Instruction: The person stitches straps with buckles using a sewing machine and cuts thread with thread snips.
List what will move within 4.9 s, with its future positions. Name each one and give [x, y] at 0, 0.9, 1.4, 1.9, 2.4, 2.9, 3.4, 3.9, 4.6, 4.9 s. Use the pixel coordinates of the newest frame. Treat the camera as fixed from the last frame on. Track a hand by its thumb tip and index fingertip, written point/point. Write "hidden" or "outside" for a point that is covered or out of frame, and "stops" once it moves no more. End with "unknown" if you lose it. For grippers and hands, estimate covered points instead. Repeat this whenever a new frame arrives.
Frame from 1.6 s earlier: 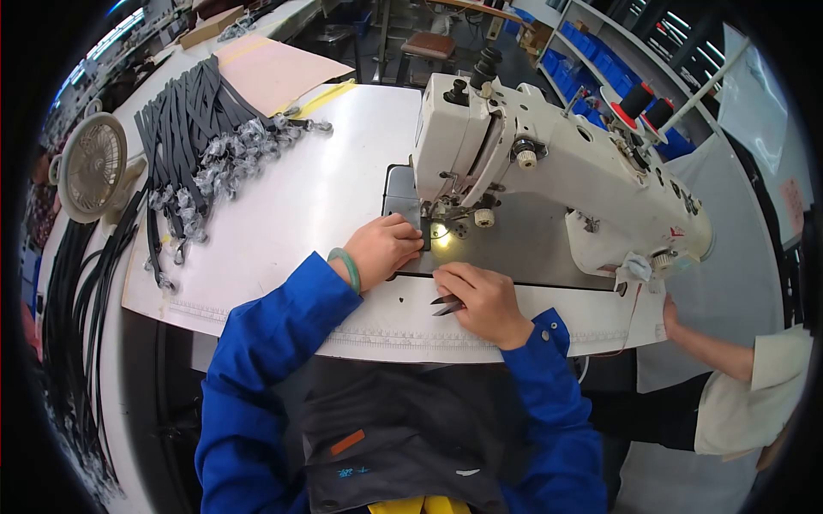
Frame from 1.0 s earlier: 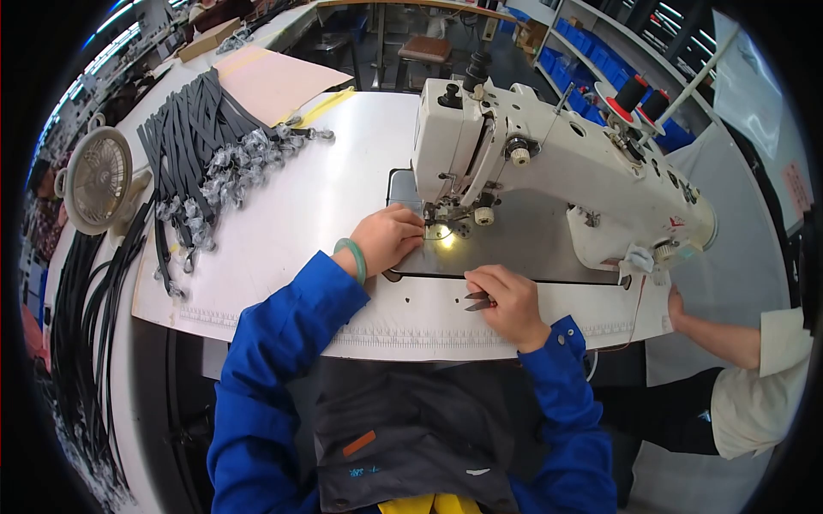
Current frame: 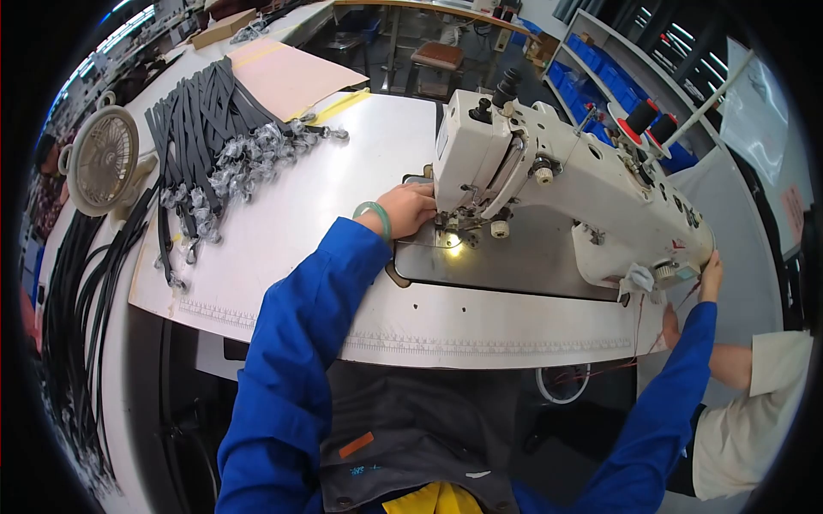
dark metal thread snips: hidden hidden hidden hidden hidden hidden hidden hidden [582, 313] [490, 314]
black strap with wrapped buckles: hidden [391, 140] [384, 143] [384, 145] [382, 144] [383, 144] [385, 152] [380, 183] [386, 215] [375, 279]
left hand: [431, 215]/[435, 211] [429, 233]/[429, 227] [431, 233]/[431, 226] [430, 233]/[429, 229] [429, 230]/[429, 225] [431, 228]/[429, 223] [428, 234]/[418, 226] [446, 270]/[440, 268] [446, 298]/[442, 287] [442, 335]/[446, 319]
right hand: [714, 247]/[708, 253] [711, 257]/[703, 257] [704, 266]/[695, 262] [715, 251]/[707, 255] [714, 255]/[705, 256] [718, 246]/[716, 246] [711, 257]/[703, 260] [698, 271]/[690, 263] [578, 294]/[578, 293] [484, 300]/[481, 294]

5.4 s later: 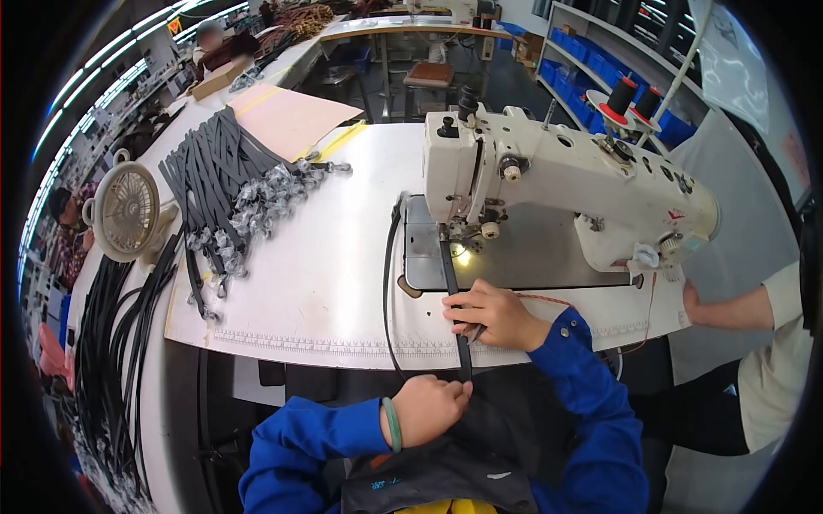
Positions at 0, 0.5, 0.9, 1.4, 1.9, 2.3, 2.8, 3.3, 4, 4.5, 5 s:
dark metal thread snips: [476, 332] [475, 343] [478, 351] [477, 349] [476, 345] [474, 348] [475, 349] [474, 348] [473, 349] [482, 350] [481, 312]
black strap with wrapped buckles: [464, 360] [465, 366] [473, 381] [458, 304] [452, 287] [452, 287] [452, 283] [450, 283] [449, 279] [448, 278] [447, 264]
left hand: [462, 410]/[469, 388] [454, 420]/[452, 407] [457, 437]/[456, 422] [441, 294]/[446, 273] [443, 290]/[443, 261] stops
right hand: [459, 329]/[454, 316] [461, 335]/[461, 330] [462, 346]/[465, 340] [462, 345]/[465, 337] [459, 339]/[459, 331] [460, 340]/[457, 330] [463, 339]/[460, 333] [464, 337]/[457, 330] [462, 339]/[459, 331] [473, 340]/[461, 331] [482, 304]/[465, 299]

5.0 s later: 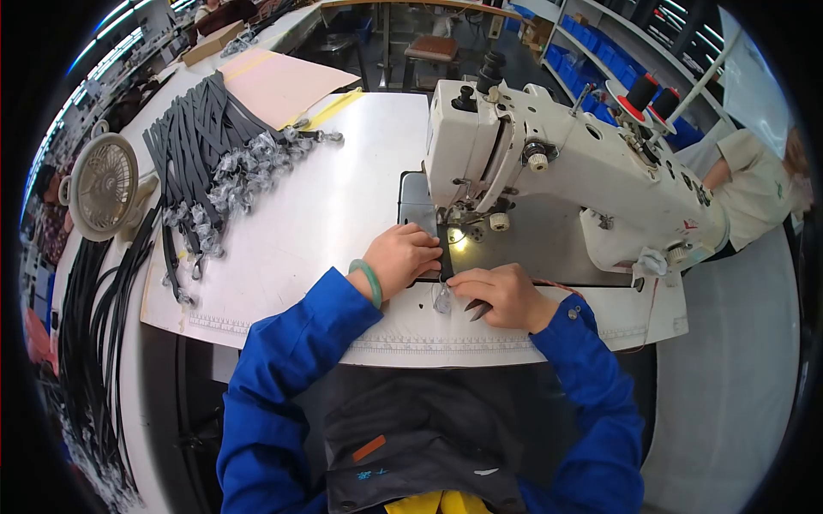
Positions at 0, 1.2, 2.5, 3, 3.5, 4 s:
black strap with wrapped buckles: [445, 253] [441, 229] stops
left hand: [435, 267]/[437, 253] [433, 255]/[444, 241] [436, 252]/[441, 241] stops
right hand: [480, 299]/[463, 293] [741, 222]/[747, 214] [727, 240]/[722, 238] [724, 236]/[718, 238] [731, 218]/[727, 221] [727, 231]/[718, 236]

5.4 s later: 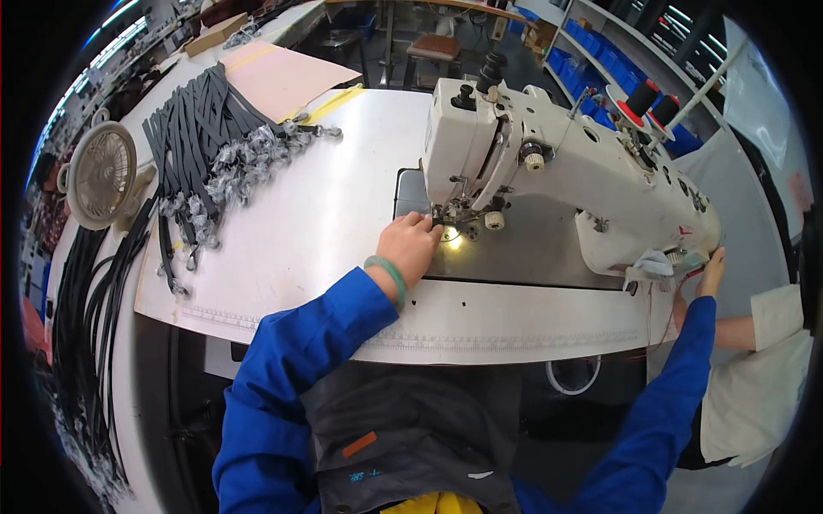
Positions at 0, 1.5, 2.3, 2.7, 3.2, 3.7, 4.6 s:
black strap with wrapped buckles: [437, 220] [431, 217] [410, 127] stops
black strap with wrapped buckles: hidden hidden hidden hidden [412, 339] [421, 354] [416, 323]
left hand: [426, 243]/[436, 229] [427, 245]/[434, 228] [316, 196]/[322, 184] [224, 220]/[229, 211] [410, 264]/[423, 285] [361, 240]/[354, 203] [417, 253]/[425, 228]
right hand: [723, 245]/[714, 242] [713, 257]/[705, 249] [717, 254]/[708, 250] [683, 259]/[678, 245] [422, 413]/[411, 426] [423, 398]/[419, 410] [718, 251]/[713, 245]

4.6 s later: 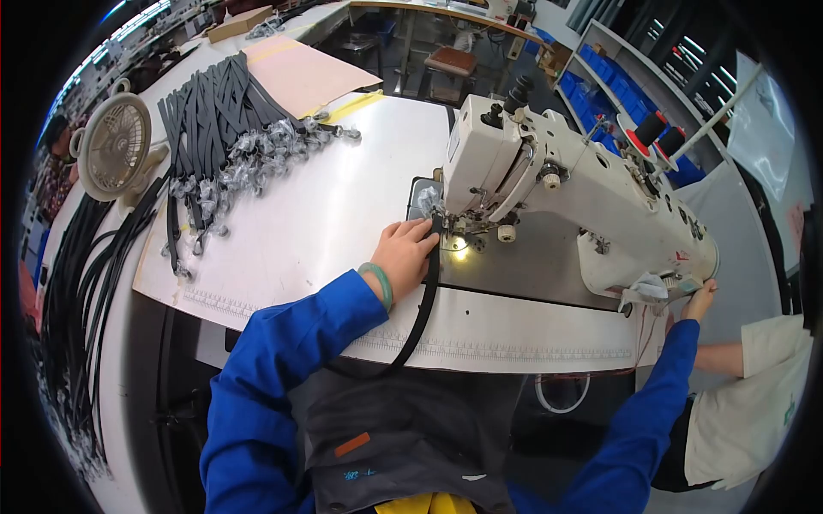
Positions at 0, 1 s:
black strap with wrapped buckles: [419, 328] [433, 315]
right hand: [712, 279]/[708, 273] [719, 241]/[714, 246]

